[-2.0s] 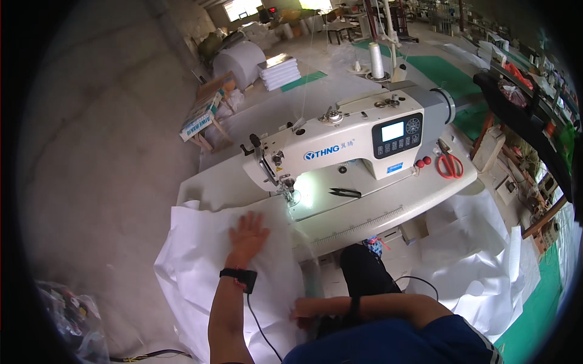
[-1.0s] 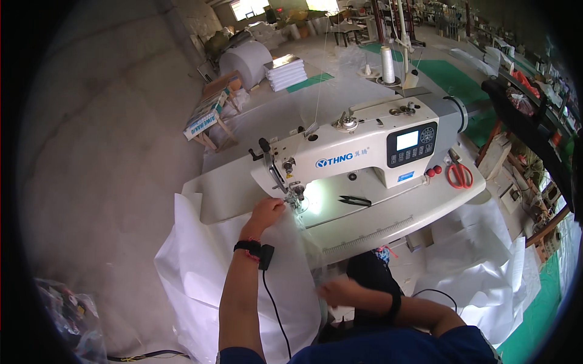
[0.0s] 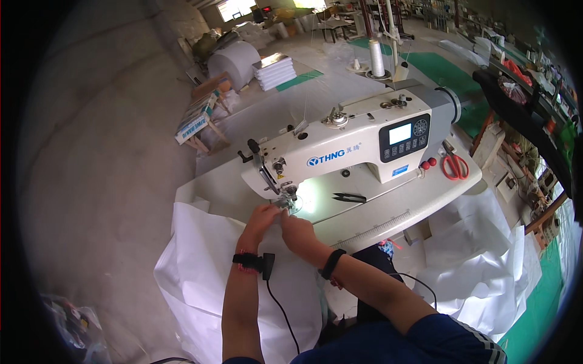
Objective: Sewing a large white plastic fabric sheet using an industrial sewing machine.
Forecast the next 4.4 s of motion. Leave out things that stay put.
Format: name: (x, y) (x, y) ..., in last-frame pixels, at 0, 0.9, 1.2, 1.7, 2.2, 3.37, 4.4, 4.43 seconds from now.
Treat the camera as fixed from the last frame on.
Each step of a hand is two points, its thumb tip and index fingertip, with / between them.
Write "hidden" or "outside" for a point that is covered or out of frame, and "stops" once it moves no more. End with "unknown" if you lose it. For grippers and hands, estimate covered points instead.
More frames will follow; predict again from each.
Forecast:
left hand: (280, 209)/(282, 213) (291, 208)/(292, 212) (291, 206)/(290, 212) (293, 209)/(285, 211) (294, 222)/(294, 213) (301, 226)/(297, 218) (302, 232)/(299, 224) (302, 231)/(299, 223)
right hand: (287, 226)/(287, 212) (303, 208)/(303, 214) (296, 218)/(298, 217) (301, 236)/(300, 223) (299, 232)/(299, 227) (306, 218)/(305, 213) (300, 183)/(300, 189) (301, 184)/(301, 189)

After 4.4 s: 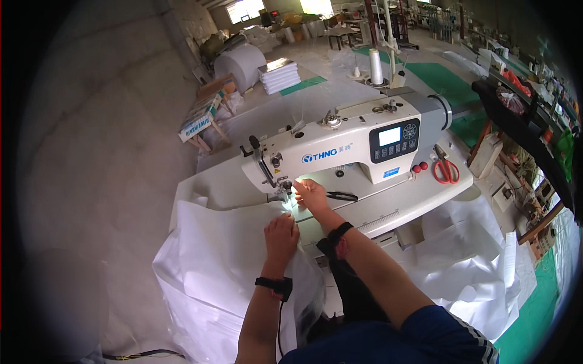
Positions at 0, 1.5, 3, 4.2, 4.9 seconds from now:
large white plastic fabric sheet: (233, 275) (234, 269) (234, 294) (227, 288) (227, 287)
left hand: (294, 227)/(291, 219) (217, 251)/(213, 244) (253, 349)/(247, 351) (232, 304)/(232, 300) (274, 315)/(272, 313)
right hand: (295, 183)/(295, 188) (318, 337)/(316, 338) (290, 315)/(289, 317) (275, 313)/(274, 303) (300, 326)/(300, 320)

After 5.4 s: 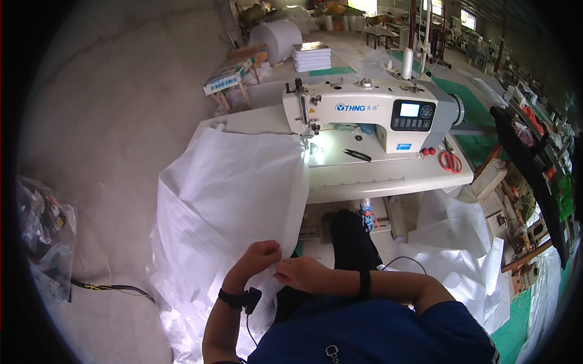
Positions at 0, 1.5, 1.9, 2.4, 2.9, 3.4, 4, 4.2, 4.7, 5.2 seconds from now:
large white plastic fabric sheet: (228, 223) (235, 210) (237, 200) (237, 190) (237, 180) (241, 181) (237, 187) (238, 188) (237, 192) (231, 202)
left hand: (279, 255)/(274, 258) (312, 258)/(304, 262) (313, 233)/(308, 236) (304, 226)/(305, 223) (232, 204)/(221, 192) (225, 164)/(219, 155) (242, 189)/(238, 172) (241, 183)/(238, 166) (236, 223)/(233, 217) (221, 238)/(223, 235)
right hand: (278, 278)/(284, 275) (307, 190)/(312, 176) (311, 199)/(317, 182) (308, 192)/(312, 178) (306, 167)/(309, 160) (273, 240)/(273, 237) (253, 275)/(249, 273) (284, 292)/(280, 290) (296, 217)/(301, 221) (253, 252)/(250, 255)

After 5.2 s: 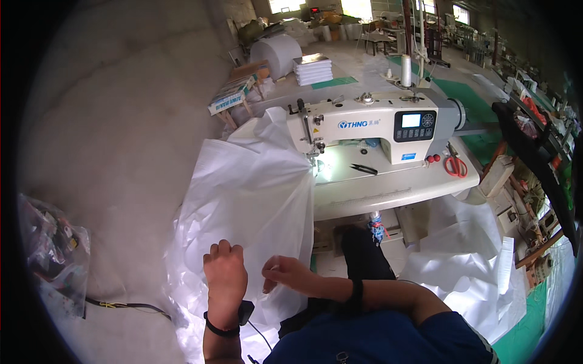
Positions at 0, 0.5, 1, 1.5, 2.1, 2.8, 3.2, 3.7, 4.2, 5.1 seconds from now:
large white plastic fabric sheet: (244, 223) (238, 250) (231, 257) (235, 247) (241, 239) (246, 245) (248, 237) (248, 224) (256, 225) (252, 207)
left hand: (237, 257)/(238, 254) (240, 284)/(242, 281) (226, 293)/(231, 290) (236, 284)/(234, 281) (266, 301)/(268, 301) (273, 302)/(276, 300) (284, 309)/(282, 306) (296, 322)/(287, 318) (320, 324)/(317, 321) (319, 272)/(313, 274)
right hand: (268, 268)/(265, 272) (234, 313)/(238, 317) (227, 317)/(229, 322) (237, 317)/(242, 314) (292, 298)/(303, 295) (276, 333)/(282, 332) (278, 342)/(284, 340) (275, 275)/(267, 267) (313, 190)/(316, 186) (319, 216)/(323, 198)

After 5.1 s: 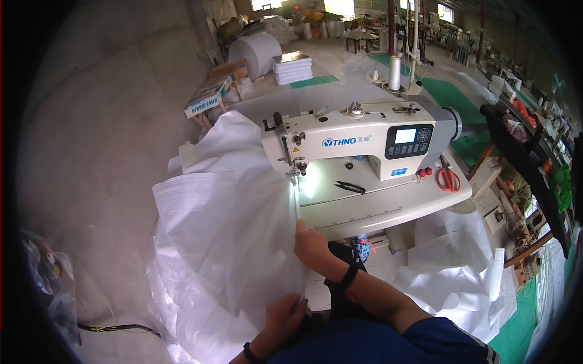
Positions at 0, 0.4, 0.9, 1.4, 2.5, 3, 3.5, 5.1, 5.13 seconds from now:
large white plastic fabric sheet: (230, 235) (230, 231) (229, 229) (227, 224) (222, 225) (211, 231) (220, 225) (218, 235) (219, 234)
left hand: (305, 303)/(299, 304) (313, 278)/(308, 276) (260, 263)/(251, 246) (231, 233)/(231, 216) (222, 209)/(224, 204) (182, 201)/(192, 189) (167, 220)/(166, 212) (224, 216)/(214, 203) (222, 214)/(212, 201)
right hand: (302, 240)/(306, 219) (304, 243)/(309, 221) (305, 246)/(308, 224) (301, 225)/(302, 212) (301, 200)/(301, 193) (303, 199)/(304, 193) (310, 199)/(309, 198) (270, 319)/(265, 322) (269, 311)/(264, 315)

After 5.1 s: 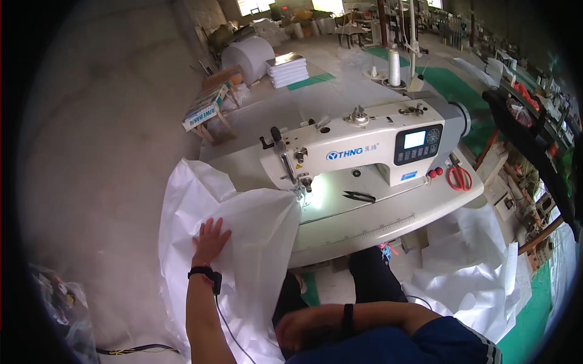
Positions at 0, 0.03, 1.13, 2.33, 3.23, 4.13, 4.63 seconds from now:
large white plastic fabric sheet: (228, 255) (228, 255) (224, 252) (236, 268) (240, 262) (249, 272) (246, 280)
left hand: (231, 235)/(220, 222) (229, 233)/(218, 220) (204, 258)/(200, 249) (247, 270)/(246, 268) (261, 258)/(252, 250) (298, 300)/(294, 294) (321, 278)/(316, 273)
right hand: (288, 335)/(282, 338) (286, 327)/(281, 331) (255, 316)/(253, 305) (312, 308)/(310, 304) (325, 267)/(322, 267) (319, 276)/(314, 276) (324, 301)/(322, 300)

